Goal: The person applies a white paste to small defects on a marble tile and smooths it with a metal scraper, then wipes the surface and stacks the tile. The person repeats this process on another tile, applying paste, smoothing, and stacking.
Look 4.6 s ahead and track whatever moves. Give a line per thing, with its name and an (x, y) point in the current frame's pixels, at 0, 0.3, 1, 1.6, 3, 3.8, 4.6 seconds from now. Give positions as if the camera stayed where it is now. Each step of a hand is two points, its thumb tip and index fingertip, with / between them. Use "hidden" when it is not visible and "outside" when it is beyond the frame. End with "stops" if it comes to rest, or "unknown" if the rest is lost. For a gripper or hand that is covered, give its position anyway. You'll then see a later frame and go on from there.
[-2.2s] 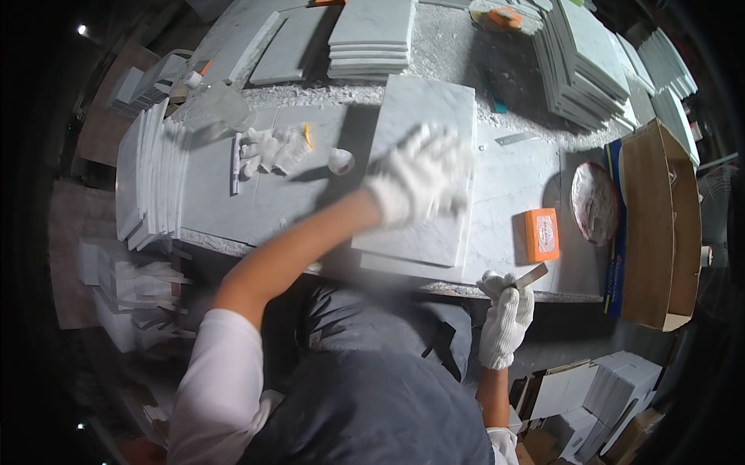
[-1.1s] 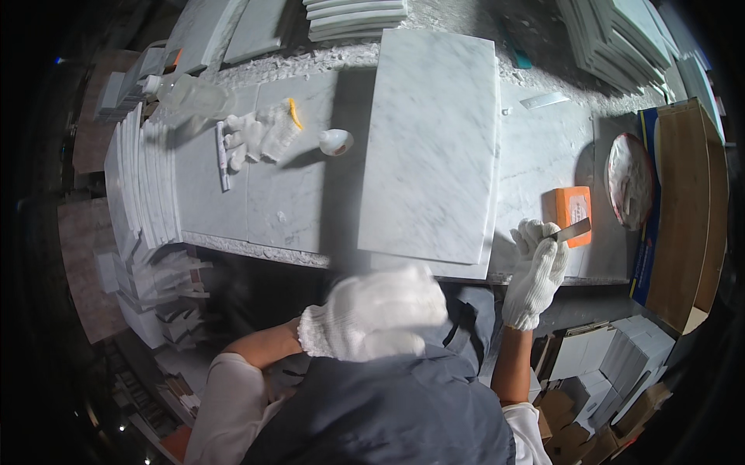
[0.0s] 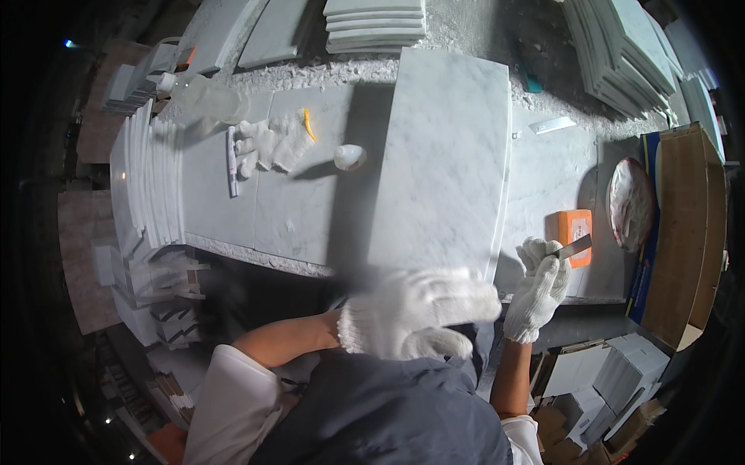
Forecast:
white marble tile: (443, 160) (443, 160) (443, 160) (443, 160) (446, 148) (288, 1) outside
flat metal scraper: (572, 248) (551, 234) (550, 229) (527, 251) (502, 251) (499, 190) (471, 204)
left hand: (466, 355)/(490, 309) (485, 226)/(485, 164) (460, 347)/(483, 295) (375, 238)/(364, 208) (410, 197)/(400, 180) (247, 30)/(254, 32) outside/(266, 5)
right hand: (551, 259)/(547, 244) (535, 248)/(537, 233) (533, 242)/(537, 228) (514, 268)/(508, 257) (489, 275)/(490, 258) (493, 219)/(491, 205) (471, 220)/(474, 213)

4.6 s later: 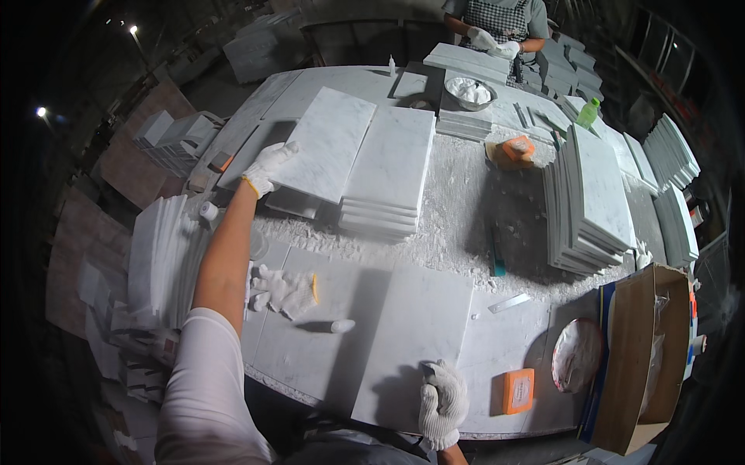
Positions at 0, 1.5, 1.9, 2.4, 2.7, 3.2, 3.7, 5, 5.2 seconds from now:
white marble tile: (325, 143) (327, 152) (329, 153) (329, 152) (321, 139) (390, 146) (384, 166) stops
flat metal scraper: (427, 372) (434, 374) (434, 373) (433, 374) (432, 372) (431, 371) (435, 371) (512, 415) (513, 413)
left hand: (295, 144)/(298, 150) (294, 151)/(299, 158) (296, 153)/(301, 158) (296, 152)/(299, 158) (295, 141)/(296, 147) (357, 145)/(351, 152) (348, 116)/(333, 105) outside/(417, 459) outside/(385, 454)
right hand: (425, 384)/(428, 378) (427, 386)/(431, 379) (428, 386)/(431, 379) (427, 385)/(431, 378) (427, 384)/(430, 377) (427, 384)/(430, 373) (432, 384)/(434, 369) (492, 421)/(491, 409) (492, 418)/(490, 408)

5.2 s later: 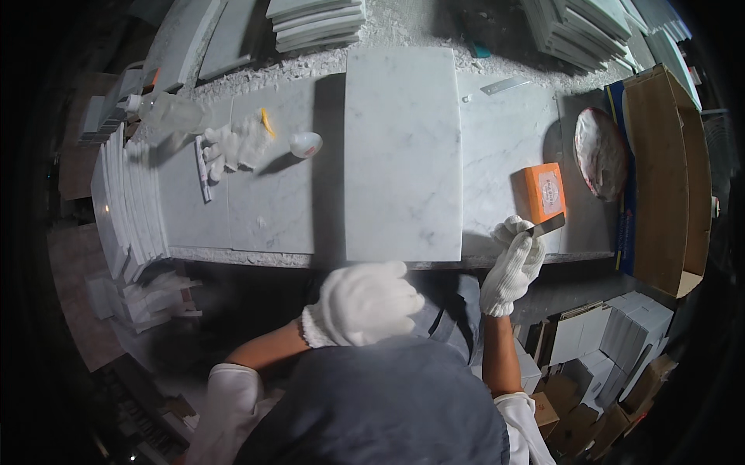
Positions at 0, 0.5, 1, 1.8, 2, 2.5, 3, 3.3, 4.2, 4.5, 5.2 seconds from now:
flat metal scraper: (547, 226) (531, 218) (519, 216) (515, 207) (516, 208) (507, 204) (509, 199) (533, 211) (481, 222) (471, 218) (413, 248)
left hand: (413, 321)/(405, 305) (406, 301)/(406, 277) (418, 240)/(416, 195) (459, 173)/(457, 115) (450, 308)/(470, 250) (462, 186)/(455, 123) (464, 247)/(479, 186) (408, 311)/(409, 284) (345, 246)/(340, 220) (329, 219)/(340, 206) (334, 195)/(335, 192)
right hand: (524, 234)/(518, 221) (511, 232)/(512, 219) (504, 232)/(504, 219) (503, 226)/(504, 213) (500, 225)/(502, 214) (496, 225)/(499, 213) (496, 222)/(501, 209) (516, 230)/(509, 219) (477, 243)/(472, 231) (469, 243)/(468, 228) (424, 259)/(432, 250)

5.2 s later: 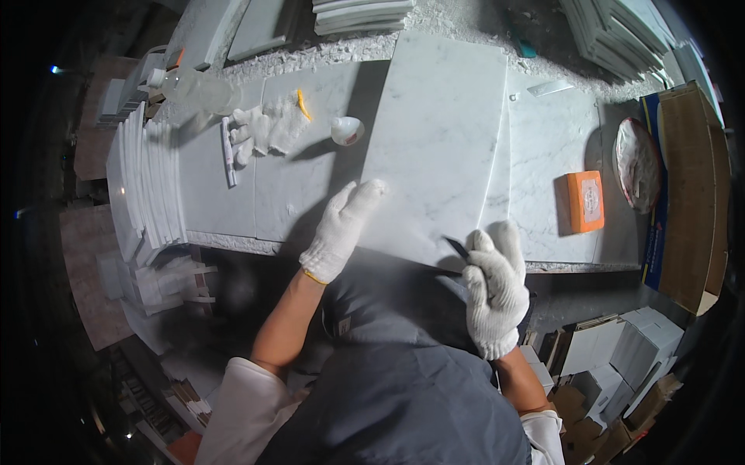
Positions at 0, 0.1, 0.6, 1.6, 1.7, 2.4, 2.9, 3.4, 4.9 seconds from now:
white marble tile: (435, 145) (434, 145) (441, 145) (328, 79) (271, 28) outside (266, 9) stops
flat metal scraper: (459, 249) (456, 251) (483, 250) (558, 203) (551, 186) (521, 187) (520, 194) (536, 194) (573, 222)
left hand: (375, 187)/(372, 184) (376, 187)/(354, 183) (385, 213)/(361, 203) (252, 155)/(262, 154) (226, 87)/(232, 89) (236, 9)/(240, 22) (228, 26)/(219, 39) (448, 73)/(445, 56) (487, 325)/(503, 285)
right hand: (471, 261)/(478, 252) (466, 263)/(474, 256) (489, 266)/(490, 253) (549, 227)/(551, 206) (547, 210)/(546, 192) (521, 205)/(528, 197) (521, 206)/(527, 197) (533, 210)/(538, 194) (554, 238)/(551, 223)

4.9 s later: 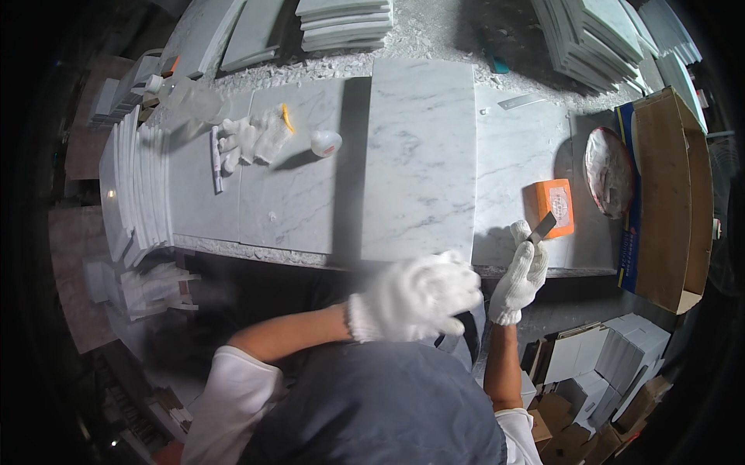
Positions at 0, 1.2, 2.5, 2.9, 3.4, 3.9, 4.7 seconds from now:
white marble tile with dark veins: (421, 159) (412, 159) (93, 207) (107, 196) (112, 187) stops
flat metal scraper: (542, 228) (444, 241) (433, 202) (431, 178) (465, 198) (532, 246) (532, 224)
left hand: (456, 326)/(471, 287) (361, 197)/(353, 196) (93, 234)/(97, 216) (102, 215)/(110, 208) (81, 202)/(80, 183) (469, 170)/(474, 125) (406, 295)/(407, 274)
right hand: (524, 244)/(521, 230) (447, 256)/(449, 250) (431, 232)/(425, 211) (433, 207)/(426, 194) (461, 227)/(457, 213) (519, 263)/(517, 246) (518, 235)/(518, 222)

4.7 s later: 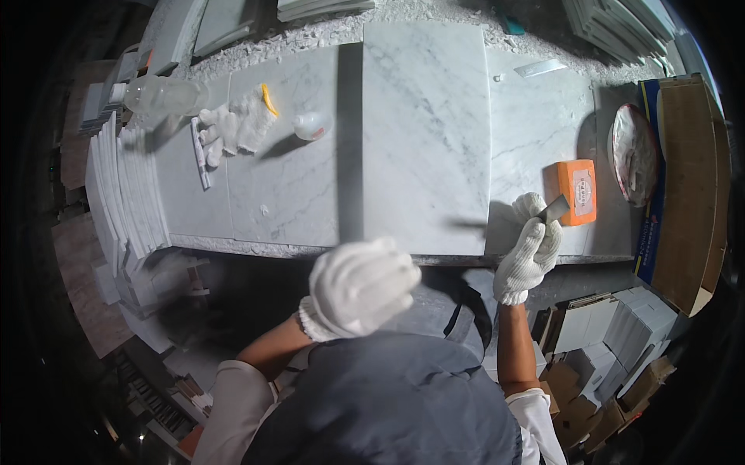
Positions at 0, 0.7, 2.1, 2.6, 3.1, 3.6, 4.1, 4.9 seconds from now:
flat metal scraper: (553, 210) (625, 181) (622, 174) (622, 175) (622, 175) (635, 167) (618, 169) (617, 174)
left hand: (414, 295)/(414, 272) (427, 256)/(428, 215) (425, 253)/(433, 218) (419, 254)/(434, 218) (431, 254)/(434, 215) (430, 253)/(435, 217) (429, 255)/(433, 217) (419, 253)/(433, 218)
right hand: (537, 223)/(537, 205) (627, 203)/(632, 195) (631, 192)/(635, 188) (676, 198)/(677, 201) (675, 183)/(685, 179) (652, 187)/(653, 180) (632, 190)/(631, 183) (633, 195)/(630, 189)

